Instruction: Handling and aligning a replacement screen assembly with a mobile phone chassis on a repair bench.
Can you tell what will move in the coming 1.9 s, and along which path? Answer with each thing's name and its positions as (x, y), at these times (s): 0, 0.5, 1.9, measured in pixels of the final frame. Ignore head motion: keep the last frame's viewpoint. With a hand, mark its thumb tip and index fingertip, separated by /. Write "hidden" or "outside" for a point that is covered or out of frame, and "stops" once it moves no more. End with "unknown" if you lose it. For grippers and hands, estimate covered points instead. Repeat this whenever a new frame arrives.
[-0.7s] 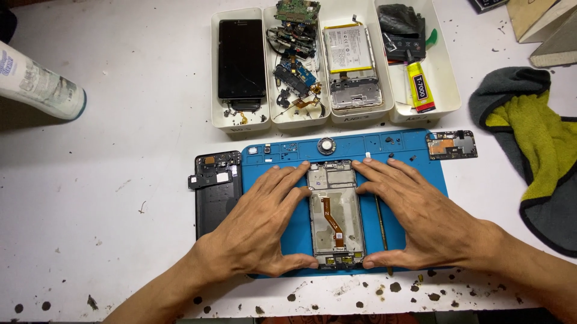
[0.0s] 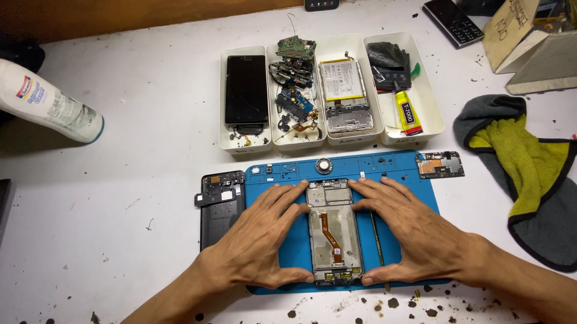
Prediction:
left hand: (315, 281)/(311, 210) (316, 278)/(312, 212) (289, 213)/(289, 206)
right hand: (363, 287)/(352, 209) (362, 280)/(350, 207) (453, 182)/(442, 139)

